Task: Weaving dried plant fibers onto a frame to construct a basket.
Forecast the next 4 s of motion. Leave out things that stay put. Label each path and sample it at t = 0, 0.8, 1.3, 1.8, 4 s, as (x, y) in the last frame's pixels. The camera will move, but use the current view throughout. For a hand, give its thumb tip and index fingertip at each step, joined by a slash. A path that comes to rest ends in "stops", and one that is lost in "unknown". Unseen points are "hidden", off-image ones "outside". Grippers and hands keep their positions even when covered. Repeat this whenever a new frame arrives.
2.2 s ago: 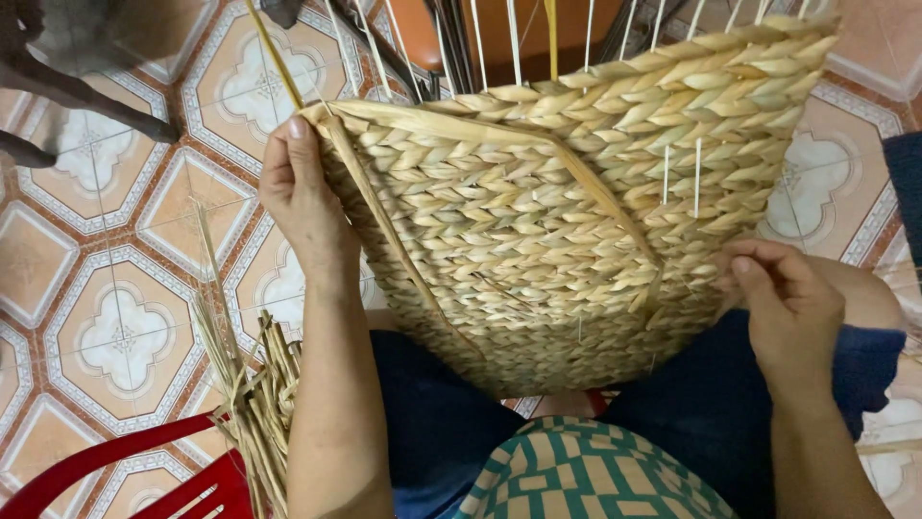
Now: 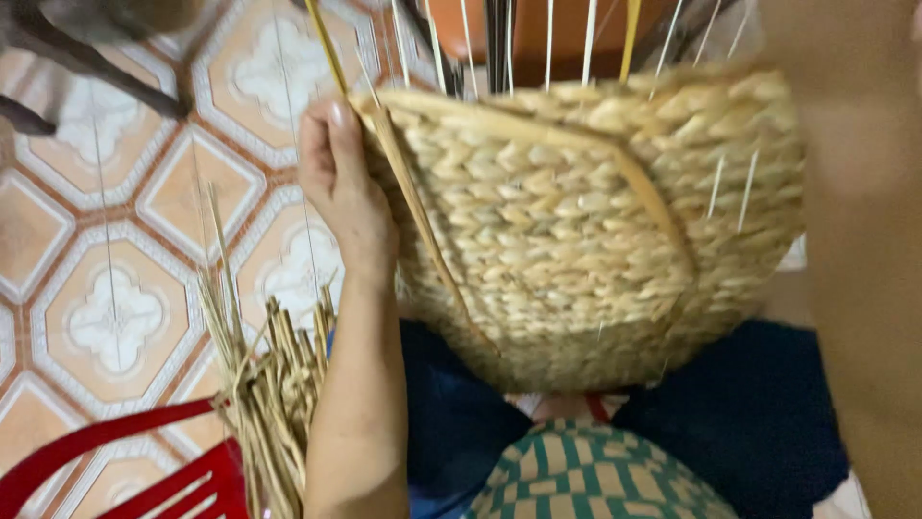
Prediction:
woven basket on yellow frame: (562, 216) (570, 230) (565, 231) (567, 229) (587, 266)
left hand: (333, 112)/(356, 120) (323, 143)/(346, 151) (332, 148)/(359, 151) (325, 151)/(348, 158) (320, 167)/(348, 165)

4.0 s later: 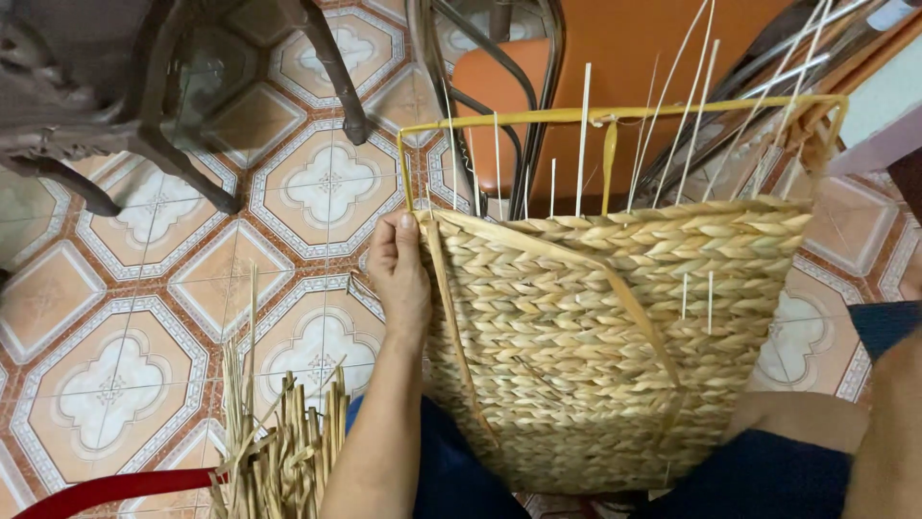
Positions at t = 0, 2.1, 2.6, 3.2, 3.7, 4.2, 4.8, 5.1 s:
woven basket on yellow frame: (598, 324) (593, 301) (618, 313) (618, 295) (623, 298) (616, 293) (626, 304) (641, 294)
metal scissors: hidden (563, 491) (616, 441) (691, 368) (728, 168) (692, 157) (790, 190) (830, 187)
left hand: (404, 219)/(421, 223) (586, 166)/(583, 163) (616, 126)/(627, 129) (602, 159)/(618, 149) (629, 87)/(615, 94) (645, 58)/(629, 63) (691, 118)/(690, 114) (735, 84)/(720, 77)
right hand: (881, 308)/(862, 300) (615, 501)/(599, 462) unknown

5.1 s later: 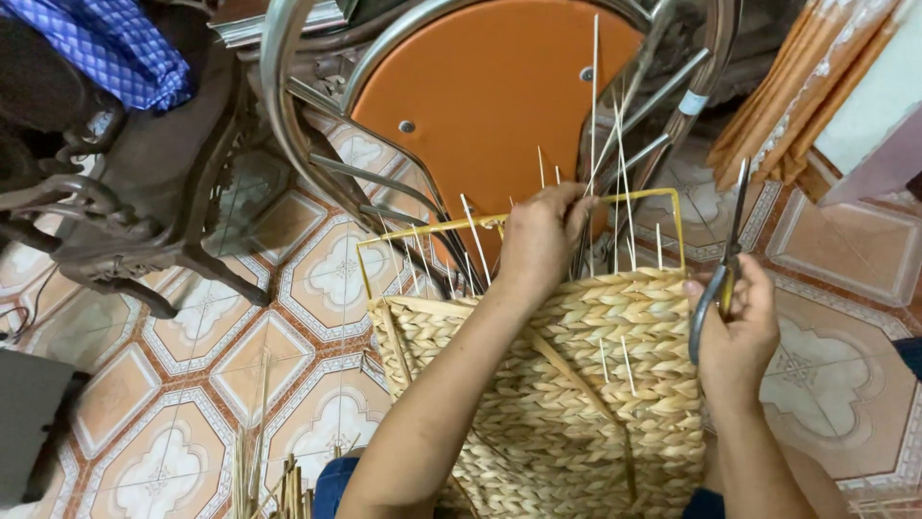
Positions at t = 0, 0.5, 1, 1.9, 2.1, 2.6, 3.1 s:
woven basket on yellow frame: (555, 389) (553, 382) (554, 380) (538, 383) (535, 380) (532, 385) (506, 382)
metal scissors: (725, 271) (705, 257) (702, 258) (641, 239) (639, 237) (690, 352) (832, 426)
thin pale stick with curled tip: (614, 130) (622, 125) (619, 114) (645, 84) (642, 78) (556, 124) (379, 270)
straight thin pale stick: (594, 101) (593, 112) (590, 106) (609, 58) (603, 50) (534, 116) (389, 258)
left hand: (592, 199)/(584, 191) (586, 166)/(579, 167) (582, 156)/(572, 162) (590, 166)/(581, 161) (587, 159)/(578, 156) (552, 227)/(560, 228) (402, 303)/(410, 300)
right hand: (690, 283)/(720, 256) (678, 274)/(708, 249) (676, 277)/(703, 253) (659, 277)/(662, 221) (653, 278)/(653, 223) (684, 386)/(695, 344) (812, 459)/(832, 426)

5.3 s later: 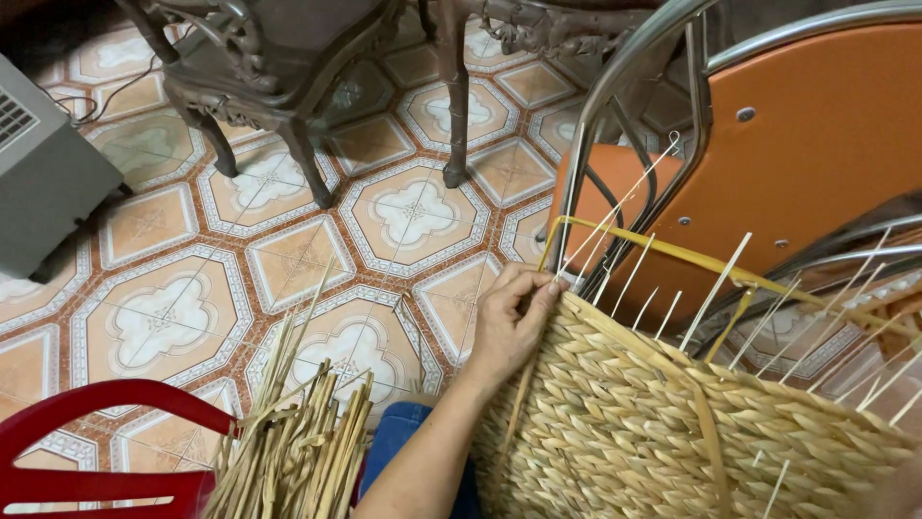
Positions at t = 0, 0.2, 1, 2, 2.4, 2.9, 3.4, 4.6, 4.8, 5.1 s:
woven basket on yellow frame: (670, 418) (673, 416) (642, 393) (634, 395) (642, 399) (646, 402) (638, 398) (656, 424) stops
thin pale stick with curled tip: (622, 202) (638, 215) (691, 202) (610, 194) (607, 195) (587, 227) (586, 198) (595, 201) stops
straight thin pale stick: (605, 219) (594, 232) (674, 208) (596, 203) (594, 207) (575, 196) (571, 203) (590, 207) stops
left hand: (554, 287)/(561, 286) (560, 285)/(567, 283) (557, 271)/(557, 262) (548, 282)/(541, 278) (559, 268)/(553, 257) (556, 265)/(553, 264) (567, 275)/(560, 278) (580, 277)/(573, 251) (575, 267)/(574, 260) (595, 297)/(583, 288)

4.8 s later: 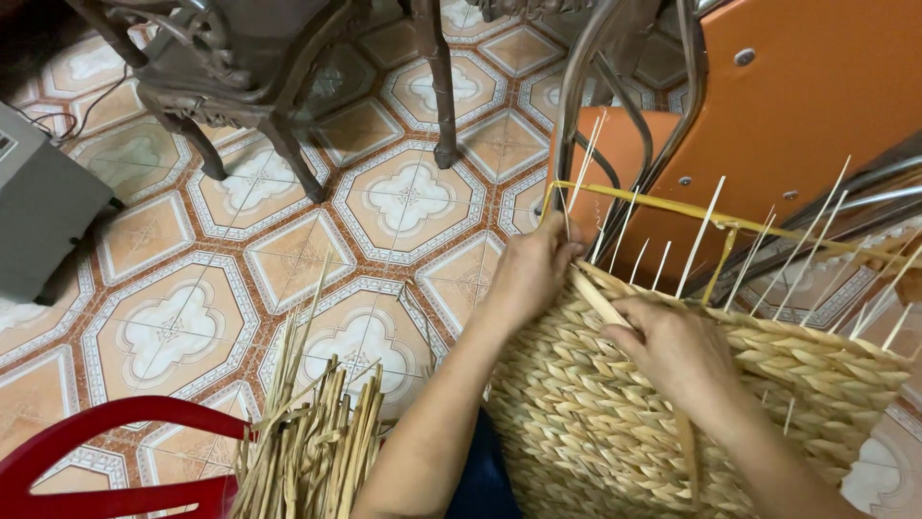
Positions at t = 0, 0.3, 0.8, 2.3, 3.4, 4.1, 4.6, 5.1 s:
woven basket on yellow frame: (670, 396) (676, 394) (670, 388) (675, 405) (680, 406) (682, 403) (680, 405) (686, 410)
left hand: (573, 239)/(571, 232) (597, 268)/(583, 259) (586, 252)/(580, 258) (608, 261)/(600, 267) (619, 259)/(613, 257) (622, 268)/(618, 279) (644, 281)/(643, 280) (642, 269)/(641, 271)
right hand: (617, 325)/(626, 312) (640, 278)/(648, 266) (601, 282)/(597, 275) (626, 276)/(626, 269) (664, 345)/(686, 334) (633, 287)/(630, 286) (685, 319)/(716, 327) (676, 355)/(685, 336)

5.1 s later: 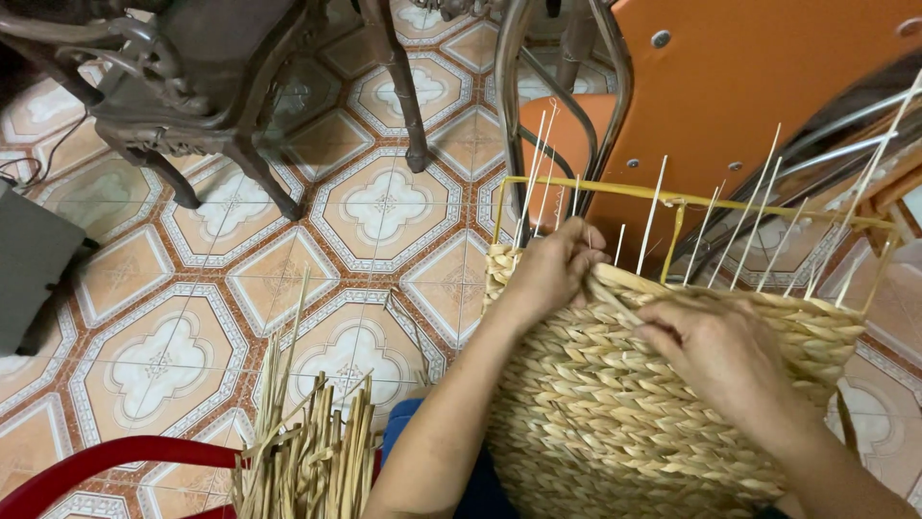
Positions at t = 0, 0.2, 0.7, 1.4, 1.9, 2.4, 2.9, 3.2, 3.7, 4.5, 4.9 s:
woven basket on yellow frame: (655, 382) (653, 380) (659, 377) (656, 376) (673, 393) (676, 404) (679, 410) (673, 404) (651, 397) (646, 395) (683, 439)
loose dried fiber strand: hidden hidden hidden hidden hidden hidden hidden hidden hidden (288, 485) (465, 415)
left hand: (596, 250)/(597, 252) (619, 278)/(613, 278) (614, 258)/(608, 264) (501, 233)/(502, 212) (482, 256)/(500, 258) (472, 276)/(488, 277) (480, 273)/(494, 269) (480, 273)/(488, 264) (425, 350)/(422, 328) (310, 487)/(310, 479) (445, 441)/(457, 424)
right hand: (640, 329)/(647, 310) (660, 294)/(665, 278) (628, 280)/(633, 284) (679, 322)/(698, 313) (690, 313)/(703, 309) (687, 319)/(696, 312) (698, 312)/(706, 315) (697, 305)/(708, 308) (725, 327)/(726, 328) (722, 315)/(724, 317) (761, 331)/(760, 334)

